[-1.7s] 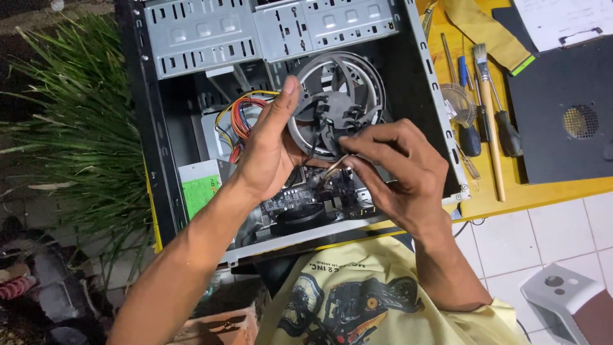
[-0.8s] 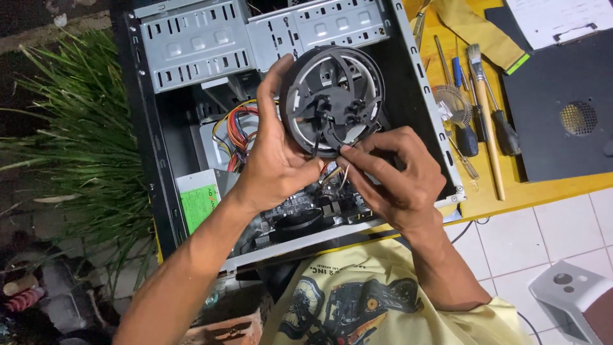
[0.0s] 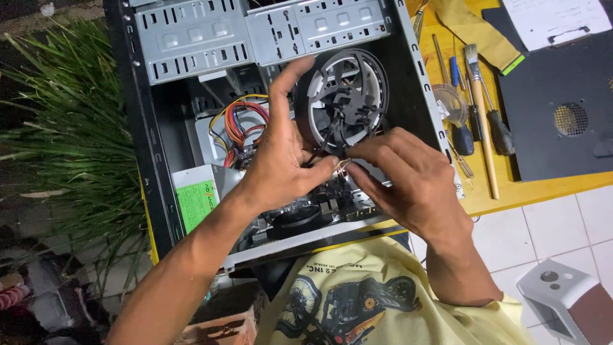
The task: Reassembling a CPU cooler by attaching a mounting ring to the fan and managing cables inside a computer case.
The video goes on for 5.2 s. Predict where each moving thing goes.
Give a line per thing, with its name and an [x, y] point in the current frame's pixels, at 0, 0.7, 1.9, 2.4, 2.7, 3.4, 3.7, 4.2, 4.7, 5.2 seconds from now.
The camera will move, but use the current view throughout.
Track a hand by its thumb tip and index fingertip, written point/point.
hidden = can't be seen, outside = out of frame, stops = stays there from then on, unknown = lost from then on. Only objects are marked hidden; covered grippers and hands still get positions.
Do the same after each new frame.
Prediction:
round black CPU cooler fan with white ring and cable: [342, 102] [341, 106] [341, 108] [338, 111] [341, 124] [344, 129] [342, 133] [349, 133] [353, 136] [362, 138]
left hand: [340, 155]/[311, 63] [337, 158]/[315, 64] [335, 162]/[314, 66] [319, 157]/[317, 69] [321, 170]/[331, 85] [327, 172]/[335, 93] [328, 174]/[339, 92] [330, 169]/[341, 96] [333, 175]/[347, 101] [343, 173]/[352, 106]
right hand: [342, 168]/[353, 154] [343, 155]/[340, 152] [347, 146]/[346, 140] [342, 154]/[338, 148] [343, 160]/[340, 152] [363, 162]/[354, 160] [346, 159]/[335, 153] [342, 161]/[345, 151] [342, 162]/[354, 155] [353, 156]/[362, 165]

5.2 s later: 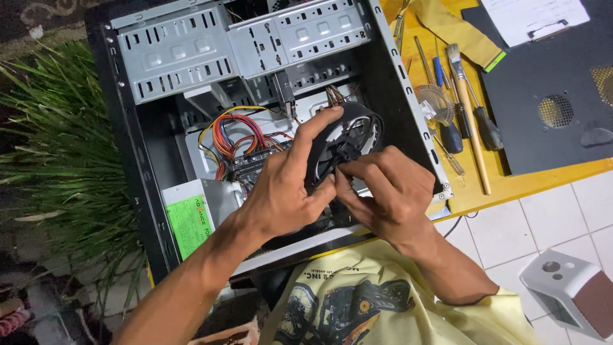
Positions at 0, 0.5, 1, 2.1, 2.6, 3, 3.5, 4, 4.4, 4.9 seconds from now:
left hand: [330, 180]/[333, 113] [333, 178]/[339, 116] [342, 172]/[348, 120] [342, 170]/[346, 120] [325, 175]/[343, 122] [323, 177]/[341, 118] [325, 180]/[345, 112] [323, 181]/[328, 115] [316, 180]/[313, 120] [319, 182]/[312, 125]
right hand: [337, 163]/[347, 171] [341, 164]/[351, 175] [352, 164]/[358, 178] [347, 164]/[357, 182] [343, 175]/[352, 177] [347, 183]/[349, 172] [349, 175]/[353, 167] [345, 179]/[346, 170] [345, 188]/[335, 171] [337, 186]/[342, 176]

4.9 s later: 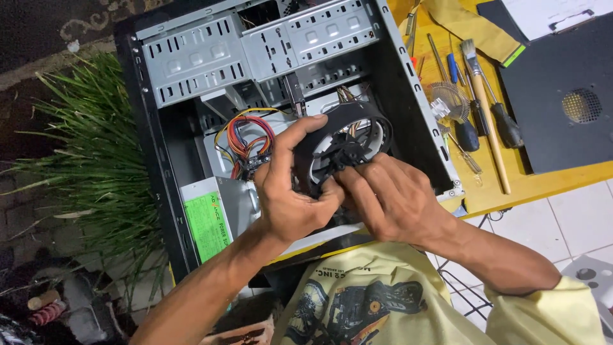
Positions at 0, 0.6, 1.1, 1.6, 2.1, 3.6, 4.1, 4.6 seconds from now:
round black CPU cooler fan with white ring and cable: [343, 145] [352, 136] [351, 127] [356, 124] [360, 122] [356, 119] stops
left hand: [324, 177]/[316, 122] [338, 172]/[319, 105] [339, 167]/[313, 91] [346, 174]/[325, 97] [350, 173]/[325, 99] [349, 169]/[316, 95] stops
right hand: [341, 180]/[346, 171] [355, 166]/[363, 157] [367, 171]/[384, 170] [354, 157]/[365, 158] [364, 160]/[367, 151] [355, 169]/[363, 154] [365, 160]/[375, 159] [358, 165]/[370, 155]

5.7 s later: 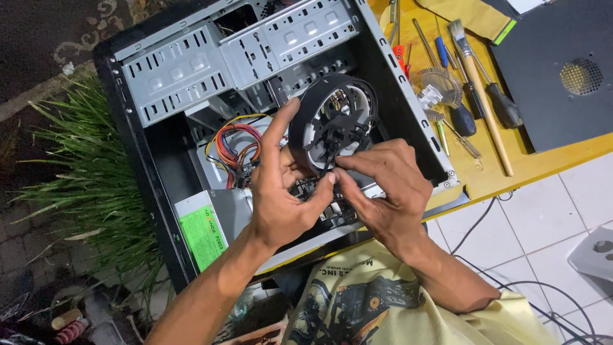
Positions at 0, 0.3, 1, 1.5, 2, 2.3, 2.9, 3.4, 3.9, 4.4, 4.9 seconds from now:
round black CPU cooler fan with white ring and cable: [333, 124] [335, 125] [338, 126] [338, 126] [340, 127] [339, 126] [335, 124] [336, 127] [334, 133] [333, 136] [332, 139]
left hand: [333, 175]/[292, 106] [331, 178]/[294, 109] [332, 179]/[300, 120] [331, 179]/[296, 113] [332, 180]/[299, 115] [334, 182]/[295, 114] [332, 178]/[291, 111] [332, 181]/[293, 111] [322, 188]/[296, 113] [332, 172]/[299, 116] [332, 172]/[299, 119]
right hand: [333, 170]/[340, 158] [337, 172]/[340, 160] [343, 163]/[345, 163] [340, 160]/[356, 146] [341, 159]/[348, 155] [349, 153]/[354, 148] [352, 156]/[355, 153] [345, 158]/[346, 151] [337, 169]/[342, 158] [336, 165]/[342, 159] [338, 158]/[344, 156]

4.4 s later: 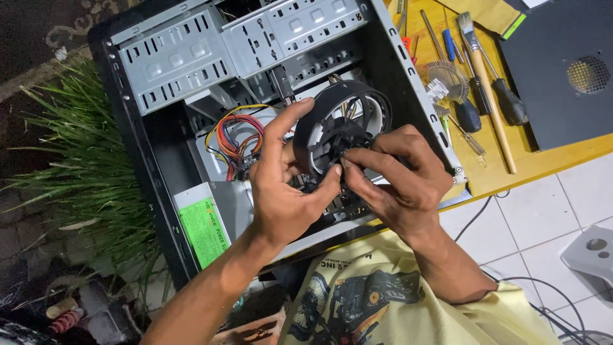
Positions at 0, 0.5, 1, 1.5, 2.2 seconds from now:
round black CPU cooler fan with white ring and cable: [343, 129] [341, 132] [330, 123] [317, 117] [303, 111]
left hand: [340, 167]/[308, 107] [340, 166]/[308, 110] [330, 161]/[283, 106] [317, 152]/[267, 101] [309, 146]/[253, 105]
right hand: [345, 159]/[351, 153] [346, 152]/[353, 151] [348, 160]/[350, 162] [330, 157]/[342, 153] [322, 144]/[326, 146]

